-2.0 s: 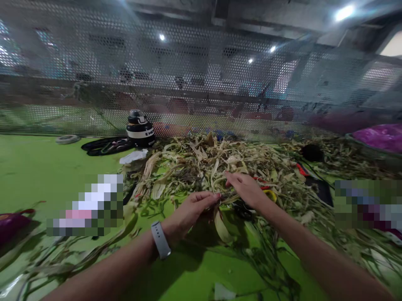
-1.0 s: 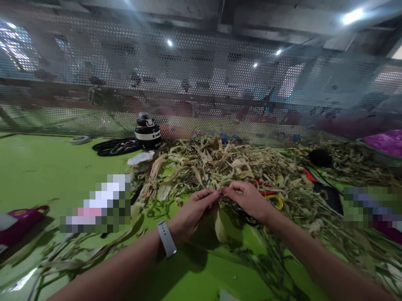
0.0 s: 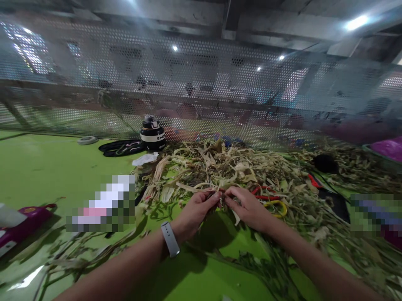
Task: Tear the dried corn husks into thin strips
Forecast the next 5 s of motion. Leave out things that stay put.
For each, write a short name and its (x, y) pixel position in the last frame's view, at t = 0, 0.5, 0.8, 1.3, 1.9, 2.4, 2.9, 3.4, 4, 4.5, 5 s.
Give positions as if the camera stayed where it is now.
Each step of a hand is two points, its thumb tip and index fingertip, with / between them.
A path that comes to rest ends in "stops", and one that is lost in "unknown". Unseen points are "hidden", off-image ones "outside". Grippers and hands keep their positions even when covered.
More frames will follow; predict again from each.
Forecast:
pale dried corn husk strips: (222, 195) (225, 194) (218, 198) (233, 217) (225, 197) (223, 197) (221, 193) (222, 192) (223, 191) (226, 195) (226, 201)
left hand: (223, 195)/(225, 198) (222, 192)/(221, 200) (231, 213)/(231, 217) (240, 224)/(235, 233) (223, 193)/(226, 203) (223, 193)/(218, 198) (221, 193)/(222, 191) (217, 189)/(218, 187) (223, 195)/(226, 192) (199, 172)/(204, 164) (225, 199)/(216, 211)
right hand: (225, 198)/(224, 202) (231, 192)/(233, 202) (224, 209)/(218, 194) (225, 197)/(222, 197) (230, 187)/(232, 197) (226, 195)/(228, 203) (227, 197)/(228, 199) (229, 194)/(229, 200) (225, 191)/(223, 198) (229, 195)/(231, 199) (225, 201)/(231, 204)

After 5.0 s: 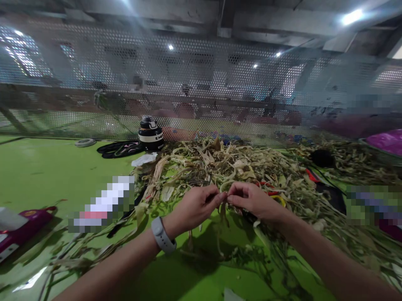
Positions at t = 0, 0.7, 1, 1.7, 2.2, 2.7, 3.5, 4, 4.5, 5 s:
pale dried corn husk strips: (225, 197) (224, 197) (223, 198) (222, 199) (226, 200) (224, 198) (223, 196) (218, 195) stops
left hand: (224, 195)/(216, 207) (220, 206)/(221, 211) (213, 206)/(220, 205) (214, 204)/(217, 204) (227, 201)/(223, 206) (225, 197)/(226, 202) (225, 196)/(219, 206) (221, 186)/(218, 196) (217, 182)/(214, 191) (221, 186)/(218, 191)
right hand: (224, 197)/(230, 200) (225, 197)/(230, 199) (224, 198)/(229, 200) (222, 200)/(228, 202) (227, 191)/(229, 197) (227, 190)/(227, 193) (230, 188)/(231, 193) (222, 201)/(230, 208) (226, 198)/(236, 208) (226, 199)/(236, 208)

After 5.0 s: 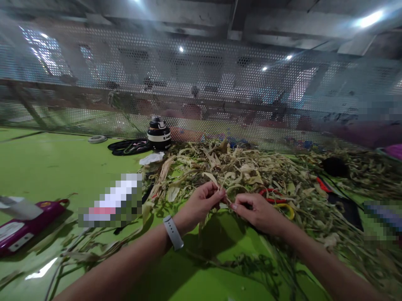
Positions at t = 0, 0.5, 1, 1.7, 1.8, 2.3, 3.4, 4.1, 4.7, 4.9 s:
pale dried corn husk strips: (225, 199) (230, 198) (239, 211) (227, 194) (227, 194) (220, 200) (228, 193) (223, 198) (226, 200) (231, 196)
left hand: (228, 191)/(224, 196) (237, 205)/(231, 210) (246, 219)/(239, 228) (232, 195)/(233, 193) (232, 194)/(233, 193) (224, 188)/(223, 191) (231, 196)/(234, 202) (226, 190)/(224, 195) (231, 196)/(226, 191) (236, 203)/(234, 198)
right hand: (233, 205)/(243, 215) (241, 195)/(237, 193) (233, 194)/(232, 198) (217, 210)/(215, 209) (218, 209)/(219, 213) (220, 216)/(226, 224) (239, 190)/(235, 188) (231, 204)/(233, 208) (230, 209)/(231, 212) (240, 191)/(240, 195)

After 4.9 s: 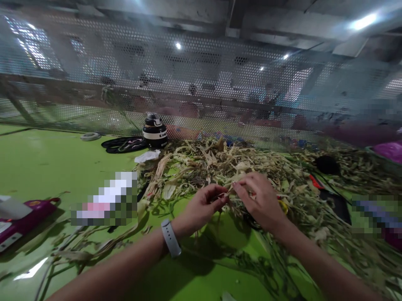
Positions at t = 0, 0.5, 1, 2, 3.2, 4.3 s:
pale dried corn husk strips: (227, 193) (232, 196) (231, 198) (229, 206) (229, 213) (219, 189)
left hand: (232, 200)/(230, 195) (235, 203)/(231, 208) (235, 206)/(232, 208) (224, 201)/(233, 212) (240, 219)/(233, 235) (218, 185)/(219, 181)
right hand: (236, 188)/(236, 191) (236, 186)/(236, 193) (235, 186)/(239, 196) (235, 190)/(239, 200) (225, 194)/(226, 195) (226, 197)/(231, 207)

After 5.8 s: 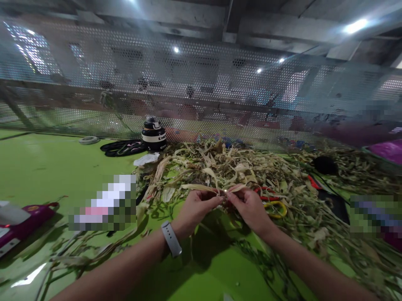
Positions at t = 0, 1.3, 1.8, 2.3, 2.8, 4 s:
pale dried corn husk strips: (224, 193) (220, 198) (217, 198) (222, 200) (223, 200) (189, 240)
left hand: (224, 198)/(226, 196) (220, 194)/(218, 193) (218, 199)/(219, 199) (222, 209)/(226, 214) (228, 210)/(225, 215) (194, 299)/outside
right hand: (226, 192)/(226, 196) (224, 195)/(230, 207) (222, 203)/(222, 205) (226, 197)/(226, 200) (227, 194)/(227, 201) (132, 176)/(136, 168)

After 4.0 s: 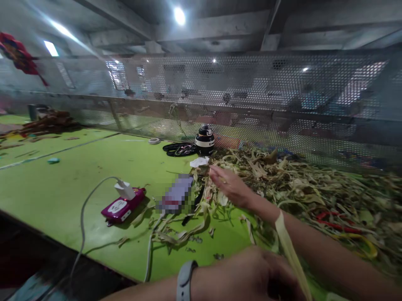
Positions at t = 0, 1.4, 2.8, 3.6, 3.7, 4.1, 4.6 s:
pale dried corn husk strips: (292, 255) (285, 228) (287, 231) (301, 243) (301, 241) (302, 235) (289, 225)
left hand: outside (280, 231)/(286, 230) (287, 226)/(286, 233) (290, 236)/(290, 244) (292, 235)/(290, 239) (304, 237)/(292, 232) (288, 220)/(281, 218)
right hand: (211, 179)/(206, 171) (294, 233)/(291, 233) (292, 246)/(289, 229) (311, 228)/(306, 241) (310, 229)/(305, 240) (308, 228)/(302, 238) (297, 231)/(293, 240)

